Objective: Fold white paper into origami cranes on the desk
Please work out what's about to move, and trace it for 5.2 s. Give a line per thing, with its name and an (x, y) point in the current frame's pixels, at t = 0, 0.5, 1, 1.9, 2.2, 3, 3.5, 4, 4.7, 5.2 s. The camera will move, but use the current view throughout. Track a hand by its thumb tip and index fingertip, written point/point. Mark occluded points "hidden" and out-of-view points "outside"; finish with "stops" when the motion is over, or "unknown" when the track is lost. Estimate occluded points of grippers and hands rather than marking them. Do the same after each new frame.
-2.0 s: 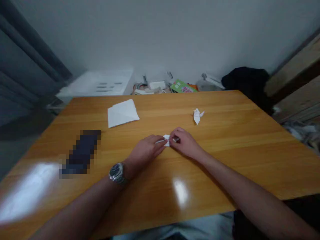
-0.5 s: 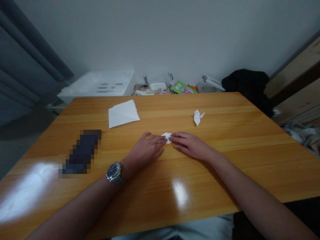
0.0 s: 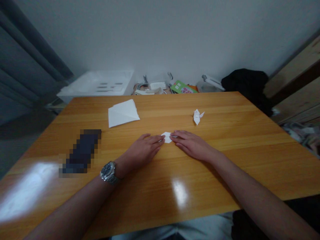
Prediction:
left hand: (159, 148)/(165, 143) (164, 151)/(166, 142) (168, 160)/(173, 148) (168, 157)/(171, 147) (165, 153)/(169, 143) (163, 149)/(167, 143) (164, 148)/(167, 142) (163, 144)/(166, 141) (162, 141)/(165, 136) (164, 147)/(167, 143)
right hand: (177, 145)/(169, 139) (179, 143)/(170, 135) (178, 141)/(169, 137) (176, 143)/(170, 138) (176, 144)/(171, 142) (175, 143)/(170, 139) (174, 143)/(173, 144) (174, 141)/(173, 142) (175, 136)/(175, 139) (174, 138)/(172, 137)

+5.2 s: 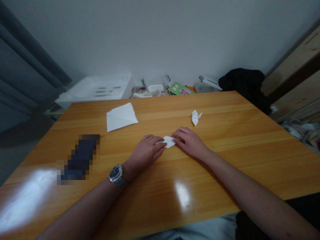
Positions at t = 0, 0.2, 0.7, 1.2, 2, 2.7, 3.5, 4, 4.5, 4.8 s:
right hand: (174, 140)/(172, 139) (172, 147)/(168, 146) (171, 147)/(169, 147) (171, 144)/(169, 144) (171, 142)/(169, 143) (170, 142)/(169, 143) (171, 141)/(169, 140) (173, 148)/(168, 143) (176, 150)/(169, 143) (180, 149)/(174, 143)

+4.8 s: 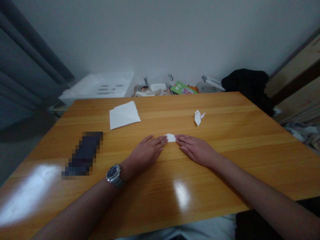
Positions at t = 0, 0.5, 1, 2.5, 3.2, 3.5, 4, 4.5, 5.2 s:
left hand: (162, 149)/(169, 142) (161, 148)/(167, 140) (157, 147)/(163, 139) (166, 151)/(168, 142) (164, 146)/(167, 143) (167, 148)/(167, 144) (167, 146)/(166, 146) (167, 146)/(167, 146) (166, 142)/(166, 144)
right hand: (182, 148)/(175, 142) (179, 143)/(176, 144) (178, 147)/(173, 142) (176, 148)/(169, 145) (172, 147)/(170, 146) (171, 146)/(170, 145) (170, 146)/(169, 144) (170, 145)/(170, 145) (170, 141)/(171, 143)

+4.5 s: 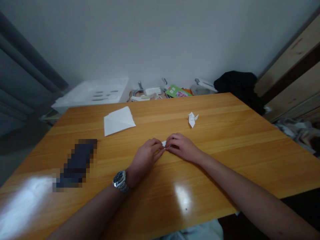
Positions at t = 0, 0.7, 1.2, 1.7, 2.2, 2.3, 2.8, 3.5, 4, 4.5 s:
left hand: (164, 150)/(164, 150) (163, 146)/(163, 148) (163, 147)/(164, 148) (163, 154)/(165, 146) (166, 157)/(170, 148) stops
right hand: (167, 149)/(166, 149) (167, 145)/(168, 147) (167, 144)/(168, 145) (172, 150)/(167, 147) (173, 147)/(165, 142) (173, 146)/(165, 142) (173, 146)/(165, 141) (172, 152)/(166, 141) stops

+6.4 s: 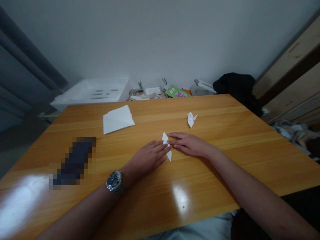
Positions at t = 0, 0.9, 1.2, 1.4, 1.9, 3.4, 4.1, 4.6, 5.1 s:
left hand: (165, 158)/(171, 149) (164, 158)/(172, 152) (165, 158)/(173, 152) (166, 158)/(172, 152) (168, 159)/(172, 149) (163, 147)/(165, 144) (162, 144)/(164, 141) (163, 146)/(165, 143) (164, 146)/(165, 142)
right hand: (175, 147)/(167, 143) (175, 145)/(167, 142) (174, 144)/(167, 140) (174, 144)/(167, 140) (174, 144)/(167, 140) (168, 145)/(166, 146) stops

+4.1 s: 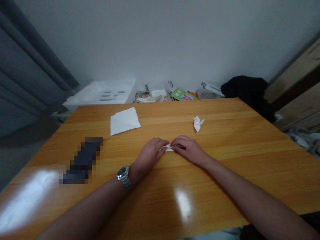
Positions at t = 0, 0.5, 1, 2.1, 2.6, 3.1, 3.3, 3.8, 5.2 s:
right hand: (173, 148)/(172, 148) (172, 151)/(169, 149) (173, 150)/(171, 150) (172, 148)/(172, 149) (173, 148)/(173, 148) (174, 148)/(175, 148) (176, 148)/(176, 148) (179, 147)/(178, 148) (175, 148)/(175, 149)

